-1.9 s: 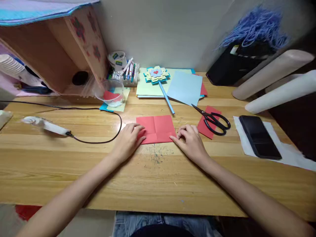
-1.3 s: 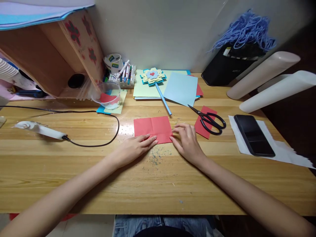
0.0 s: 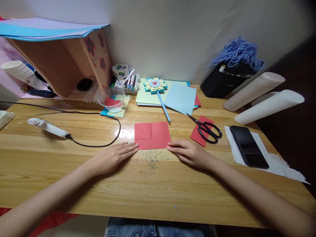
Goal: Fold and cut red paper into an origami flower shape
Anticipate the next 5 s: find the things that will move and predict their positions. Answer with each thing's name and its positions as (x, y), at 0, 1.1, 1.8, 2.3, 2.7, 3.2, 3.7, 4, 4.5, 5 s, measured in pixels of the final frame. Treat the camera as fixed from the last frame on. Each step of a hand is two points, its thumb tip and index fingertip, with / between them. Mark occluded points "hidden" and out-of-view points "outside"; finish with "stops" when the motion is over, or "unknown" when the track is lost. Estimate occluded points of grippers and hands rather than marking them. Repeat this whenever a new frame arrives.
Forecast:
creased red origami paper: (152, 136) (151, 146) (148, 147) (149, 148) (148, 147) (149, 146) (151, 145) stops
left hand: (125, 156)/(139, 150) (146, 138)/(147, 131) (144, 142)/(146, 135) (145, 142)/(149, 132) (145, 142)/(149, 133) (153, 159)/(149, 136) (150, 165)/(151, 143) (148, 167)/(151, 147) stops
right hand: (178, 153)/(168, 150) (160, 127)/(160, 126) (158, 140)/(150, 137) (157, 142)/(151, 139) (156, 141)/(151, 139) (157, 143)/(151, 139) (169, 150)/(162, 146) (175, 151)/(168, 149) (153, 138)/(148, 133) (160, 138)/(158, 138)

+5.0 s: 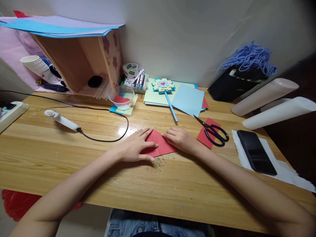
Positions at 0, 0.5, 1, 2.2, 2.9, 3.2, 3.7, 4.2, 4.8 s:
creased red origami paper: (158, 144) (159, 143) (151, 144) stops
left hand: (153, 163)/(157, 146) (153, 158)/(158, 146) (147, 135)/(145, 129) (149, 142)/(154, 135) (150, 145)/(154, 136) (151, 145)/(154, 136) (148, 142)/(156, 131) (145, 150)/(155, 131) (143, 148)/(143, 148)
right hand: (166, 137)/(164, 137) (179, 145)/(178, 146) (163, 145)/(155, 139) (161, 148)/(154, 137) (162, 147)/(156, 144) (162, 148)/(156, 145) stops

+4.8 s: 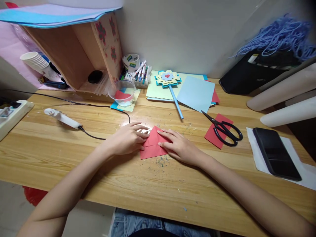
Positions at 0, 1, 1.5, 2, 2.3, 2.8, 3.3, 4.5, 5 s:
creased red origami paper: (156, 144) (155, 145) (154, 145) (154, 145) (155, 145) (163, 142) (162, 136) (161, 132) (161, 133)
left hand: (145, 147)/(145, 147) (150, 139)/(154, 131) (147, 143)/(144, 147) (148, 146)/(141, 147) (154, 143)/(150, 132) (152, 144)/(156, 145) (153, 142)/(157, 139) (154, 135)/(149, 138) (155, 135)/(148, 139)
right hand: (166, 149)/(159, 146) (164, 148)/(161, 147) (165, 148)/(159, 147) (166, 149)/(159, 147) (167, 148)/(160, 146) (179, 142)/(172, 141) (173, 142)/(168, 141) (167, 133)/(173, 138) (167, 133)/(174, 138)

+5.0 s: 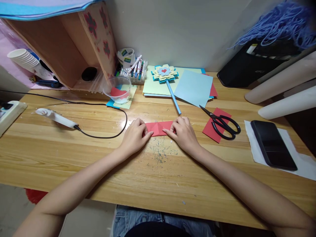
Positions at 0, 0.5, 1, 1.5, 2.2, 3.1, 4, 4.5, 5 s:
creased red origami paper: (159, 129) (160, 129) (159, 129) (159, 129) (157, 129) (164, 129) (163, 138) (165, 126) (171, 132)
left hand: (152, 132)/(145, 136) (153, 133)/(163, 127) (148, 135)/(162, 128) (148, 140)/(163, 134) (139, 144)/(151, 140) (165, 123)/(166, 124) (168, 132)/(168, 134) (164, 117)/(165, 118) (169, 124)/(167, 125)
right hand: (164, 130)/(172, 134) (165, 130)/(165, 129) (164, 137)/(157, 137) (172, 136)/(168, 139) (177, 136)/(172, 138) (177, 124)/(172, 120) (170, 129)/(171, 131) (175, 123)/(170, 117) (169, 125)/(167, 123)

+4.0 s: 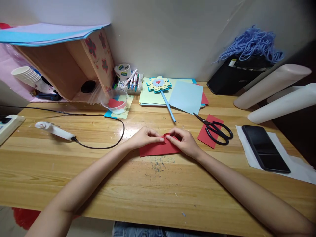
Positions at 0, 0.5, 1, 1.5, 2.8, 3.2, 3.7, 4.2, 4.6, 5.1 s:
creased red origami paper: (160, 146) (161, 134) (167, 140) (168, 142) (172, 133) (168, 131) (169, 143) (169, 146) (168, 146) (168, 149)
left hand: (164, 140)/(165, 143) (160, 126)/(161, 127) (165, 132)/(163, 133) (163, 133)/(162, 135) (162, 134)/(166, 130) (155, 128)/(159, 126) (162, 134)/(162, 137) (166, 135)/(163, 139) (168, 141)/(162, 139) (166, 142)/(164, 134)
right hand: (167, 137)/(167, 139) (170, 132)/(166, 126) (165, 134)/(164, 131) (165, 135)/(164, 133) (174, 127)/(174, 125) (176, 124)/(175, 121) (168, 136)/(168, 133) (167, 140)/(167, 139) (166, 140)/(169, 141) (166, 139)/(169, 141)

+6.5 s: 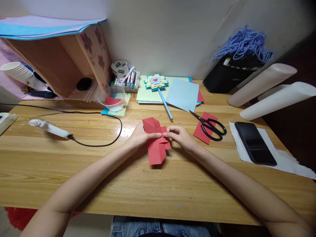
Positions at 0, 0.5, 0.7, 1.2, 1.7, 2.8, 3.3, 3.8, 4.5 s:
creased red origami paper: (156, 141) (156, 141) (155, 139) (153, 139) (154, 139) (154, 137) (160, 137) (157, 147) (158, 150)
left hand: (163, 134)/(158, 129) (161, 134)/(159, 128) (161, 133)/(158, 128) (161, 133)/(157, 127) (163, 133)/(157, 127) (160, 129)/(155, 127) (147, 112)/(154, 115) (160, 138)/(158, 140) (161, 139)/(157, 144)
right hand: (162, 134)/(170, 139) (165, 131)/(166, 138) (163, 133)/(166, 137) (161, 135)/(164, 138) (162, 135)/(166, 138) (162, 133)/(162, 139) (167, 132)/(166, 133) (164, 133)/(164, 139) (167, 137)/(166, 142)

